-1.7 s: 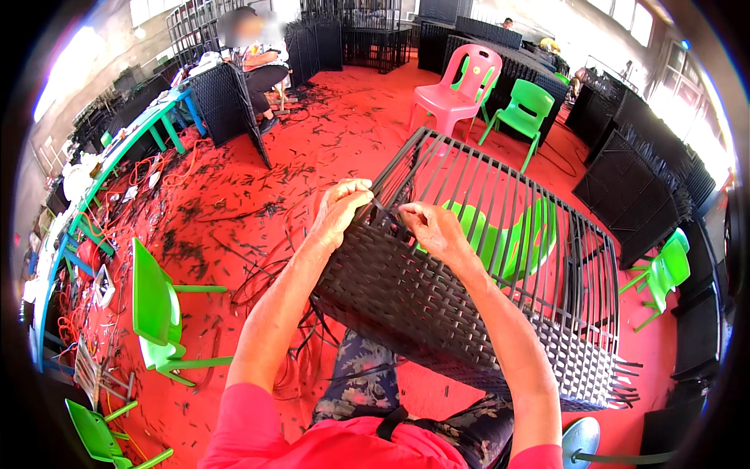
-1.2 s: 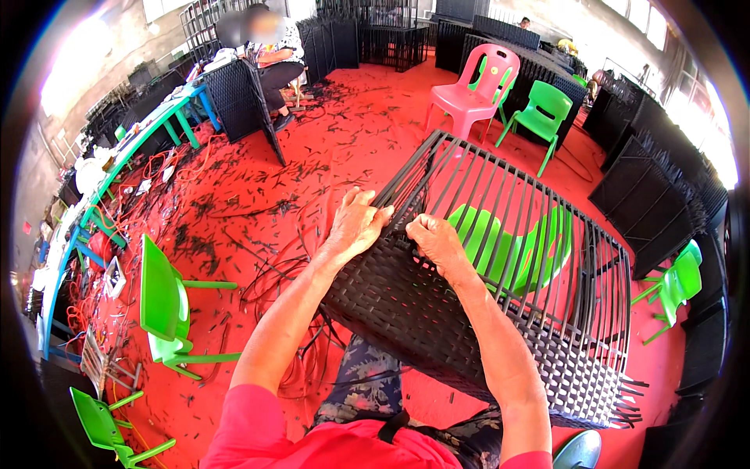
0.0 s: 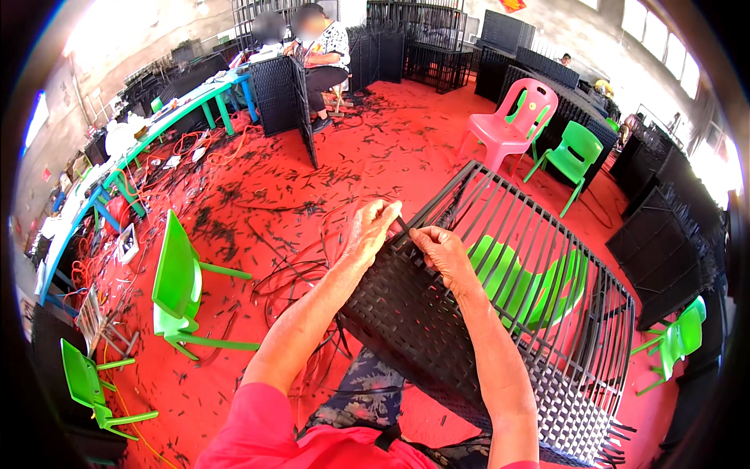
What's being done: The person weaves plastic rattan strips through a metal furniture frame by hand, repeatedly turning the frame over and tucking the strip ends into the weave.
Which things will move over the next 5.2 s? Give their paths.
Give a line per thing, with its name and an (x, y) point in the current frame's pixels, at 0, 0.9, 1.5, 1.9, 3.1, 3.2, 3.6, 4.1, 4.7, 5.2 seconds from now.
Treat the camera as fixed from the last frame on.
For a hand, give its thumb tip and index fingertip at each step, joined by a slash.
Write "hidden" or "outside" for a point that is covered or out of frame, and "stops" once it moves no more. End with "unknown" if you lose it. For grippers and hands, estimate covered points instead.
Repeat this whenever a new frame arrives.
metal furniture frame with black rattan weave: (486, 314) (487, 316) (519, 328) (519, 335) (488, 312) stops
black plastic rattan strip: (403, 225) (392, 236) (455, 279) (449, 273) (451, 273) (451, 273) (457, 277) stops
left hand: (395, 201)/(396, 211) (383, 218)/(374, 227) (374, 213)/(377, 217) (313, 171)/(318, 175) (376, 228)/(378, 226) (377, 227)/(377, 230) (397, 221)/(361, 224) (389, 232)/(386, 231) (382, 225)/(355, 235) (373, 234)/(382, 226)
right hand: (414, 229)/(412, 235) (403, 239)/(406, 239) (489, 314)/(511, 294) (511, 332)/(529, 315) (524, 340)/(542, 320) stops

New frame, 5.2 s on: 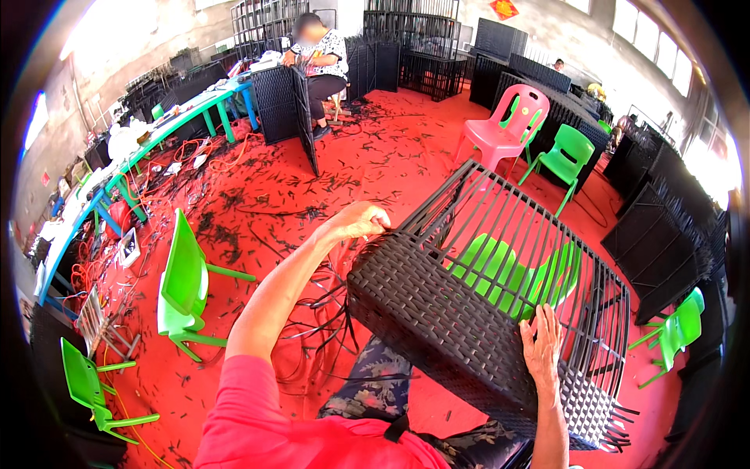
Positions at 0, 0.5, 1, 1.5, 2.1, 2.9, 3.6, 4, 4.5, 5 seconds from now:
metal furniture frame with black rattan weave: (490, 305) (490, 304) (489, 302) (494, 303) (501, 300) (521, 328) stops
black plastic rattan strip: (463, 267) (465, 268) (466, 267) (410, 231) (476, 266) (540, 313) (544, 316) (535, 315) (528, 312) (536, 319)
left hand: (379, 228)/(387, 221) (386, 214)/(381, 213) (393, 207)/(397, 210) (232, 117)/(240, 118) (387, 206)/(395, 209) (326, 182)/(328, 181) (227, 172)/(234, 172) (195, 184)/(201, 185) (190, 189)/(194, 192) (293, 187)/(293, 189)

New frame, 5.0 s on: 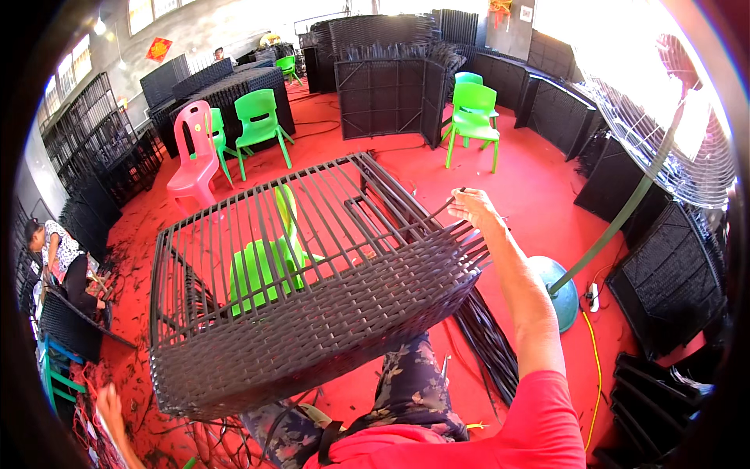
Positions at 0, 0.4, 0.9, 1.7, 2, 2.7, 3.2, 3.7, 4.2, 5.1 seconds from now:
metal furniture frame with black rattan weave: (311, 286) (319, 283) (330, 286) (331, 285) (322, 290) (306, 290) (289, 295) (281, 299) (287, 300) (309, 292)
black plastic rattan strip: (311, 267) (338, 258) (361, 255) (364, 253) (355, 263) (342, 267) hidden hidden hidden hidden
left hand: (111, 391)/(114, 391) (319, 296)/(299, 264) (338, 318)/(316, 290) (337, 315)/(315, 288) (324, 314)/(310, 293) (334, 308)/(316, 282) (303, 306)/(279, 283) (248, 327)/(228, 307) (217, 340)/(205, 327) (152, 353)/(147, 340)
right hand: (453, 187)/(451, 192) (490, 182)/(486, 190) (489, 202)/(460, 211) (457, 193)/(454, 201) (462, 208)/(457, 214) (386, 269)/(382, 244) (374, 282)/(368, 260) (371, 278)/(365, 256) (378, 277)/(371, 257) (444, 353)/(442, 351)

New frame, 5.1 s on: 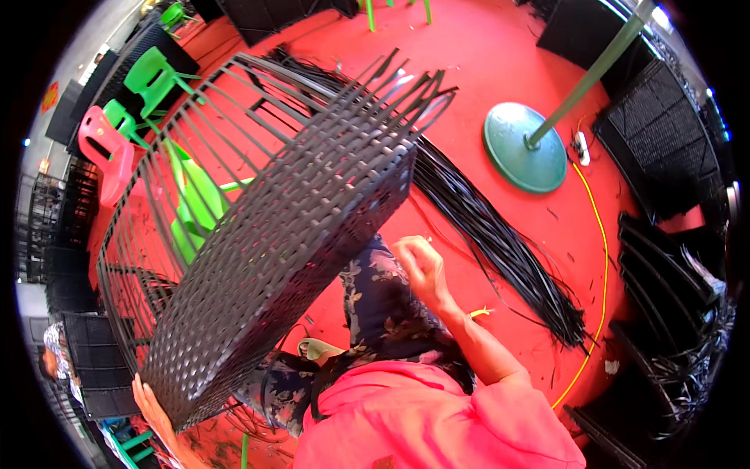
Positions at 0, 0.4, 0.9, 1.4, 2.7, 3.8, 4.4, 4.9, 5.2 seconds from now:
metal furniture frame with black rattan weave: (252, 223) (249, 229) (248, 223) (240, 230) (240, 230) (231, 217) (224, 207) stops
black plastic rattan strip: hidden hidden (421, 258) (432, 288) (348, 264) (344, 75) (327, 87) stops
left hand: (144, 389)/(136, 378) (142, 399)/(135, 391) (136, 388)/(124, 379) (424, 286)/(428, 269) (200, 275)/(213, 270) (306, 98)/(305, 90) (308, 82)/(294, 102) (301, 84)/(297, 94) (303, 84)/(290, 99)
right hand: (407, 252)/(405, 247) (444, 257)/(444, 252) (435, 283)/(436, 278) (446, 293)/(447, 282) (482, 245)/(476, 224) (380, 60)/(376, 65) (348, 69)/(346, 74) (348, 74)/(348, 80) (350, 78)/(350, 84)

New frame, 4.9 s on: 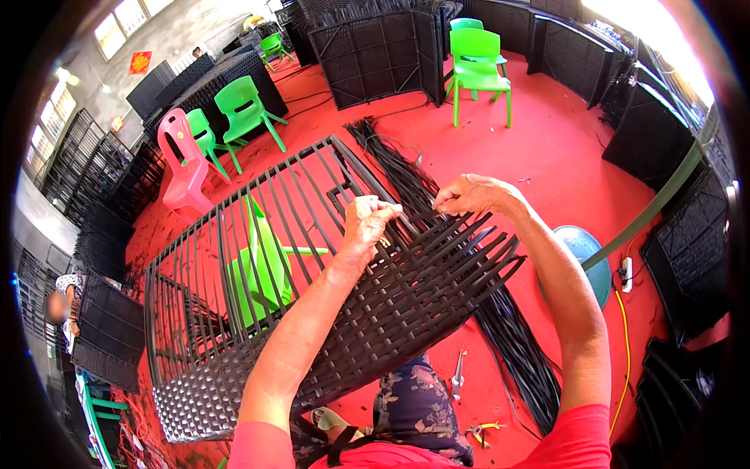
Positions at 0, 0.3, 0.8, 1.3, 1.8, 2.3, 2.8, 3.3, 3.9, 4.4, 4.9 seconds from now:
metal furniture frame with black rattan weave: (305, 295) (305, 295) (307, 294) (299, 298) (292, 303) (290, 304) (289, 307) (284, 305) (277, 310) stops
black plastic rattan strip: (420, 216) (421, 217) (417, 222) (404, 230) (355, 239) (392, 227) (377, 233) (361, 254) (323, 269) (323, 267) (307, 286)
left hand: (401, 202)/(395, 211) (403, 204)/(387, 212) (407, 219)/(394, 220) (378, 240)/(373, 245) (359, 245)/(356, 248) (374, 243)/(370, 238) (362, 233)/(360, 233) (349, 259)/(345, 251) (310, 269)/(308, 265) (311, 272)/(308, 267) (292, 291)/(292, 281)
right hand: (445, 206)/(442, 208) (445, 210)/(443, 212) (431, 215)/(433, 218) (434, 154)/(429, 140) (366, 233)/(361, 229) (399, 215)/(401, 218) (388, 222)/(387, 213) (366, 246)/(379, 251) (331, 264)/(342, 263) (331, 263)/(336, 254) (308, 280)/(321, 279)

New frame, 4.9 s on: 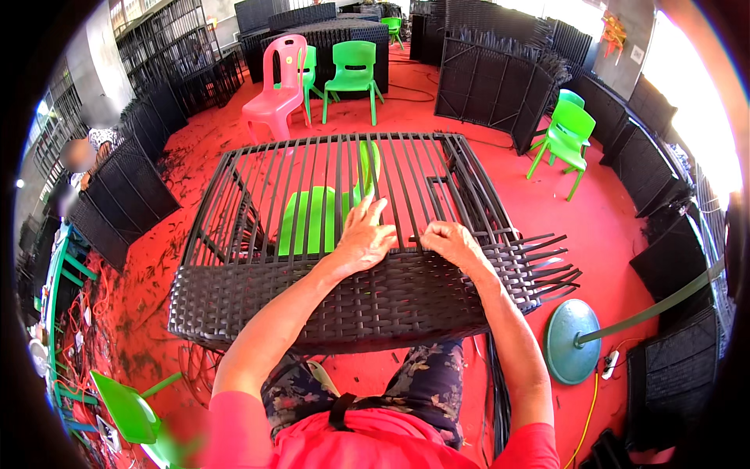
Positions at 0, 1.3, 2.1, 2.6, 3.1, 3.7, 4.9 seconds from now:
black plastic rattan strip: (411, 239) (356, 231) (346, 243) (323, 232) (320, 246) (322, 243) (259, 244)
left hand: (392, 238)/(392, 230) (346, 225)/(346, 230) (334, 246)/(341, 234) (313, 230)/(312, 231) (311, 246)/(316, 241) (311, 245)/(313, 238) (246, 241)/(251, 241)
right hand: (425, 234)/(429, 239) (369, 225)/(369, 223) (355, 242)/(360, 240) (330, 228)/(332, 225) (327, 241)/(338, 245) (324, 239)/(332, 234) (265, 241)/(274, 246)

